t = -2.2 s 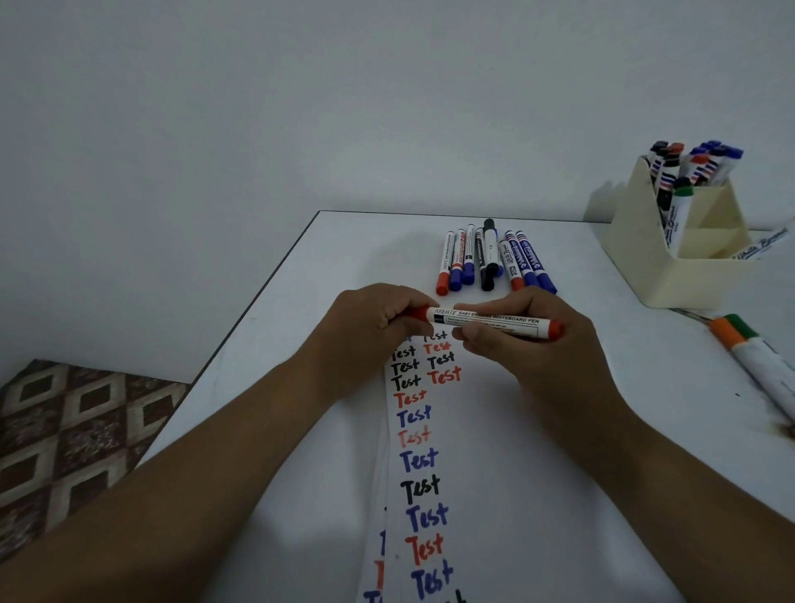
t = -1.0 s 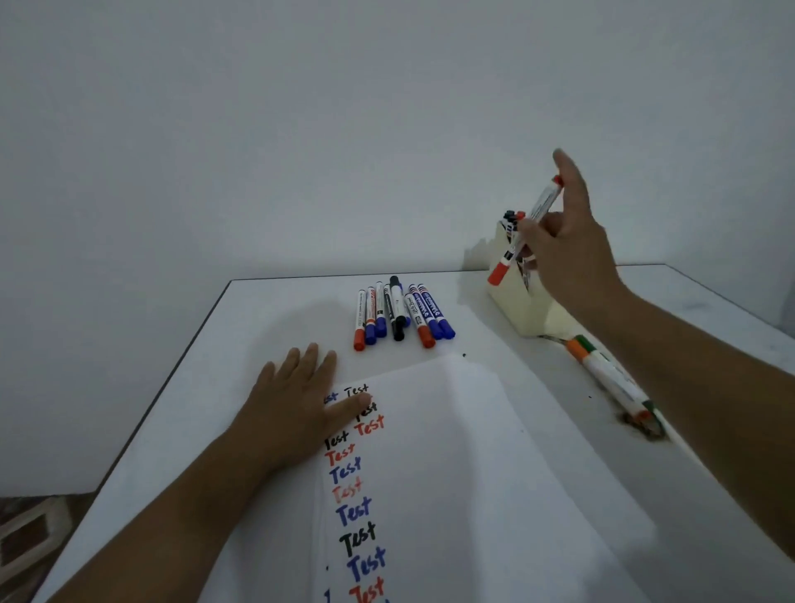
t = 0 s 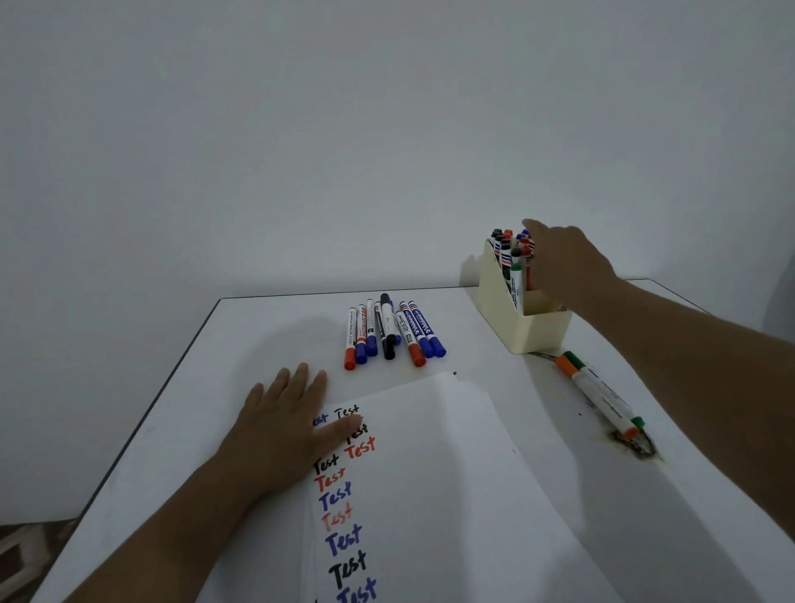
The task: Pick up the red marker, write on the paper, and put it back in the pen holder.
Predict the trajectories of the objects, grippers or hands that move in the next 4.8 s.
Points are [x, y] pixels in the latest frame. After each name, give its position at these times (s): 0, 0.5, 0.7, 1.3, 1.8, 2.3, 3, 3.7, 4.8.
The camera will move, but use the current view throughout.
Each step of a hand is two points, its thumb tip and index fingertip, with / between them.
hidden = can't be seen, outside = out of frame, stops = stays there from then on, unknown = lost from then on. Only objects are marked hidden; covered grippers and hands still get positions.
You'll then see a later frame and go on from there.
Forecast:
white marker with red ends: [350, 338] [350, 338] [350, 338] [347, 325] [342, 349] [362, 337] [360, 350] [419, 360] [409, 402]
red marker cap: [349, 359] [349, 359] [349, 359] [345, 320] [388, 327] [339, 333] hidden hidden [289, 387]
left hand: [356, 423]/[323, 368] [357, 421]/[301, 362] [357, 420]/[300, 364] [341, 399]/[292, 345] [311, 368]/[305, 364] [335, 386]/[299, 334] [331, 375]/[330, 381] [331, 416]/[295, 357] [333, 421]/[315, 372]
right hand: [542, 261]/[530, 227] [383, 333]/[356, 317] [356, 354]/[328, 344] [345, 333]/[339, 323] [388, 336]/[378, 328] [363, 347]/[358, 335] [340, 355]/[349, 352] [409, 347]/[413, 349] [369, 429]/[372, 425]

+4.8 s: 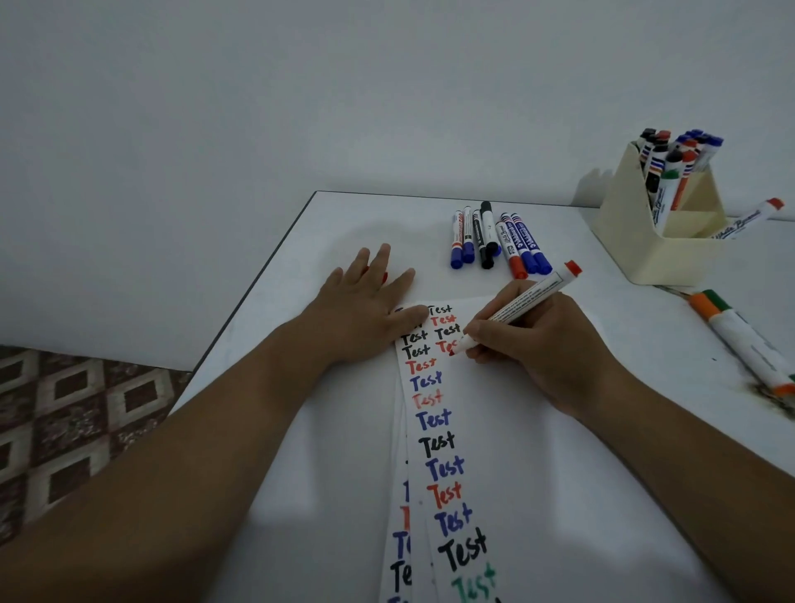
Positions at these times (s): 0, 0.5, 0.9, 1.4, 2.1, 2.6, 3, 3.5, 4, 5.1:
white marker with red ends: [519, 305] [511, 313] [508, 315] [515, 312] [526, 306] [522, 310] [529, 306] [528, 307] [547, 291] [483, 289]
red marker cap: [384, 277] [384, 277] [384, 277] [384, 277] [384, 277] [384, 277] [384, 277] [384, 277] [384, 277] [397, 266]
left hand: [428, 315]/[410, 269] [426, 314]/[410, 267] [426, 316]/[411, 266] [426, 316]/[411, 267] [426, 316]/[410, 266] [427, 317]/[410, 268] [426, 316]/[411, 268] [427, 317]/[410, 267] [421, 302]/[409, 263] [385, 263]/[399, 255]
right hand: [470, 325]/[473, 323] [461, 332]/[470, 335] [460, 329]/[466, 331] [465, 331]/[476, 332] [473, 324]/[484, 324] [471, 330]/[483, 331] [479, 324]/[491, 326] [475, 325]/[488, 327] [497, 301]/[512, 287] [502, 292]/[487, 283]

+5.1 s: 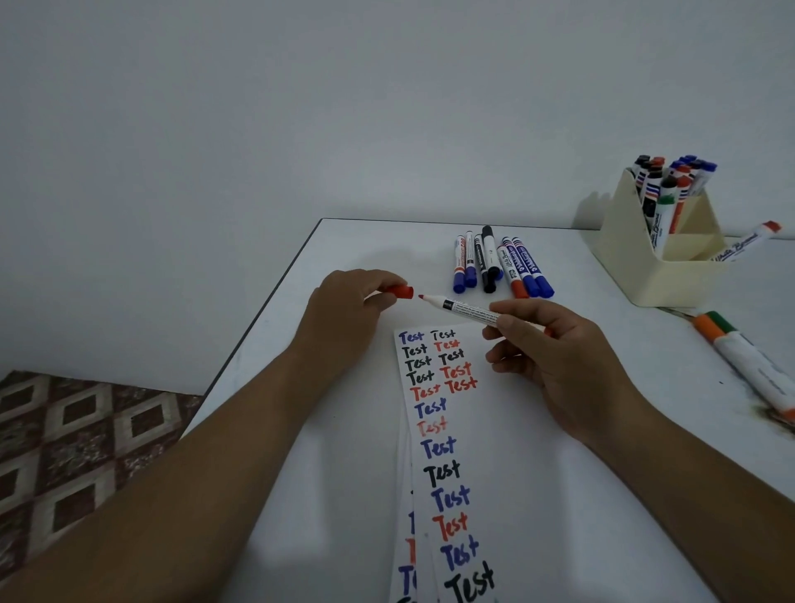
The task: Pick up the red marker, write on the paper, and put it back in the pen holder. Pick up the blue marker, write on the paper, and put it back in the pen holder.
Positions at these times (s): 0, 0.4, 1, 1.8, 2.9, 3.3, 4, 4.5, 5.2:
white marker with red ends: [484, 316] [485, 320] [476, 323] [529, 293] [686, 203] stops
red marker cap: [400, 292] [414, 304] [421, 305] [473, 326] hidden hidden hidden hidden hidden
blue whiteboard marker with red lettering: [460, 264] [460, 264] [460, 264] [460, 264] [460, 264] [460, 264] [450, 280] [440, 285] [490, 249]
blue marker cap: [458, 283] [458, 283] [458, 283] [458, 283] [458, 283] [458, 283] [448, 290] [488, 263] [441, 285]
left hand: [389, 290]/[403, 282] [401, 299]/[416, 294] [410, 296]/[416, 304] [443, 350]/[419, 296] [445, 350]/[421, 295] [444, 347]/[420, 295] [443, 339]/[408, 283] [417, 300]/[417, 301] [442, 313]/[420, 244]
right hand: [503, 317]/[488, 309] [501, 320]/[485, 314] [493, 323]/[477, 319] [551, 273]/[576, 247] [682, 201]/[688, 174] [561, 204]/[538, 182] [459, 282]/[450, 281] [491, 276]/[484, 258] [465, 266]/[475, 244]

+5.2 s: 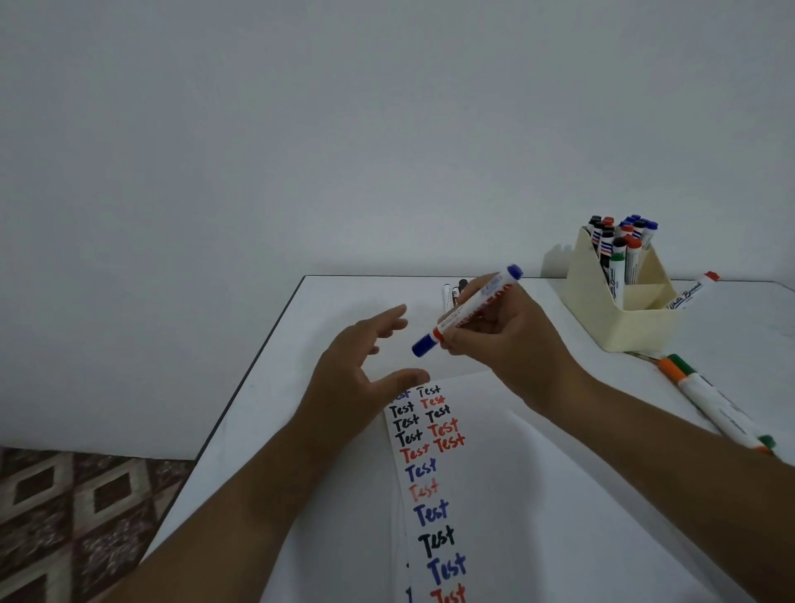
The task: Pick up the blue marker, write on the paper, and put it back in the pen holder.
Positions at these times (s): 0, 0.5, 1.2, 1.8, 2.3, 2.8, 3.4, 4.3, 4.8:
blue whiteboard marker with red lettering: [468, 310] [446, 338] [455, 344] [449, 334] [510, 345] [508, 379] [493, 395] [498, 398] [507, 389]
blue marker cap: [425, 346] hidden hidden [386, 376] [368, 368] [354, 363] stops
left hand: [427, 374]/[403, 308] [418, 353]/[417, 356] [433, 355]/[427, 363] [429, 377]/[425, 337] [410, 391]/[382, 336] [431, 406]/[428, 357] [434, 416]/[427, 361] stops
right hand: [447, 328]/[454, 307] [441, 330]/[440, 329] [452, 323]/[445, 341] [456, 304]/[452, 323] [508, 346]/[510, 327] [474, 405]/[474, 391] [457, 427]/[465, 414] [462, 427]/[473, 415] [468, 413]/[482, 405]

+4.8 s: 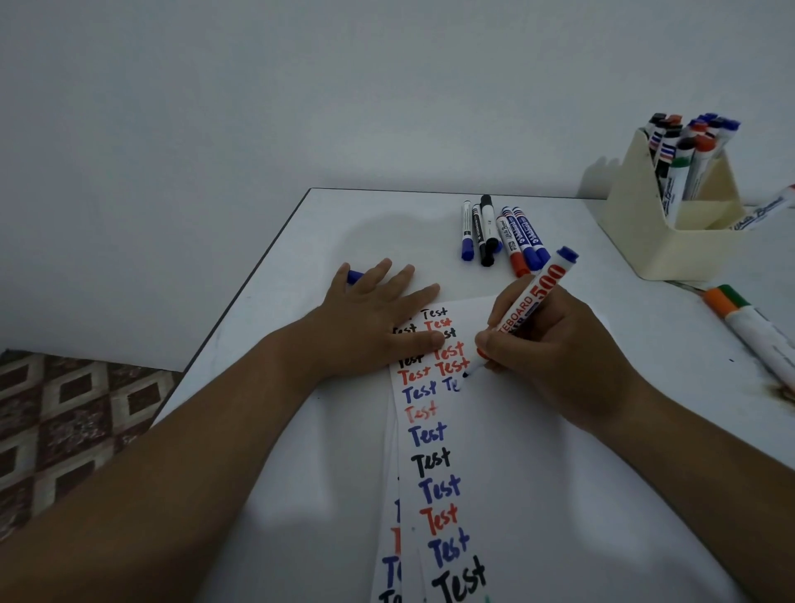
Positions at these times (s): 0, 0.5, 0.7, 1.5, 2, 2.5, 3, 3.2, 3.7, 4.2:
blue whiteboard marker with red lettering: [523, 310] [516, 314] [528, 307] [536, 297] [535, 288] [533, 283] [507, 286] [507, 283] [484, 298] [491, 298]
blue marker cap: [354, 277] [354, 277] [354, 277] hidden hidden [347, 284] [405, 289] [409, 288] [414, 292] [421, 290]
left hand: [436, 339]/[435, 282] [436, 340]/[435, 281] [437, 338]/[435, 281] [439, 332]/[430, 282] [352, 285]/[369, 278] [338, 292]/[359, 277] [393, 292]/[413, 276] [398, 291]/[418, 275] [404, 288]/[426, 282] [417, 284]/[426, 286]
right hand: [476, 333]/[492, 326] [472, 342]/[489, 333] [482, 327]/[497, 322] [492, 317]/[503, 303] [516, 294]/[509, 286] [521, 287]/[522, 270] [523, 294]/[515, 274] [521, 293]/[513, 277] [501, 311]/[493, 296] [503, 307]/[497, 295]

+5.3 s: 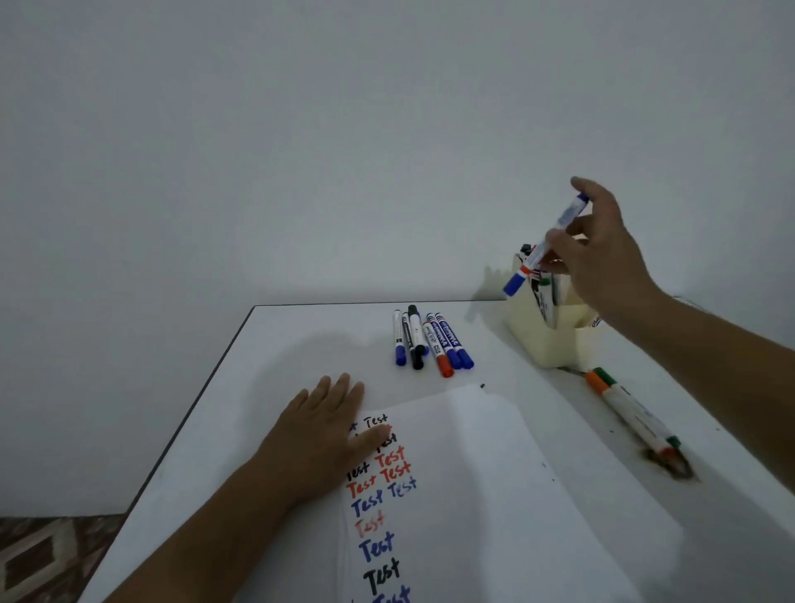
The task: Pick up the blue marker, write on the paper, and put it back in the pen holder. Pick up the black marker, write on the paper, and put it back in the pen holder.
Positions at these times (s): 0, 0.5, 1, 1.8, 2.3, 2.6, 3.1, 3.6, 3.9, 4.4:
blue whiteboard marker with red lettering: [547, 245] [583, 252] [576, 265] [564, 288] stops
blue marker cap: [514, 285] [571, 287] hidden hidden hidden hidden hidden hidden hidden hidden
white marker with black ends: [417, 329] [417, 329] [417, 329] [416, 327] [411, 309] [387, 350] [390, 363] [442, 376] [445, 414] [432, 439]
black marker cap: hidden hidden hidden hidden hidden [351, 371] hidden hidden hidden [296, 397]
left hand: [386, 432]/[361, 378] [386, 431]/[363, 377] [386, 430]/[362, 377] [386, 428]/[360, 377] [382, 409]/[352, 352] [373, 390]/[362, 339] [372, 380]/[378, 373] [354, 406]/[323, 362] [355, 408]/[329, 358] [380, 434]/[366, 379]
right hand: [555, 230]/[572, 183] [593, 235]/[591, 211] [569, 271]/[553, 233] [449, 351]/[415, 347] [414, 307]/[411, 298] [410, 337]/[408, 333] [403, 354]/[394, 349] [442, 361]/[440, 361] [439, 397]/[428, 402] [403, 470]/[415, 443]

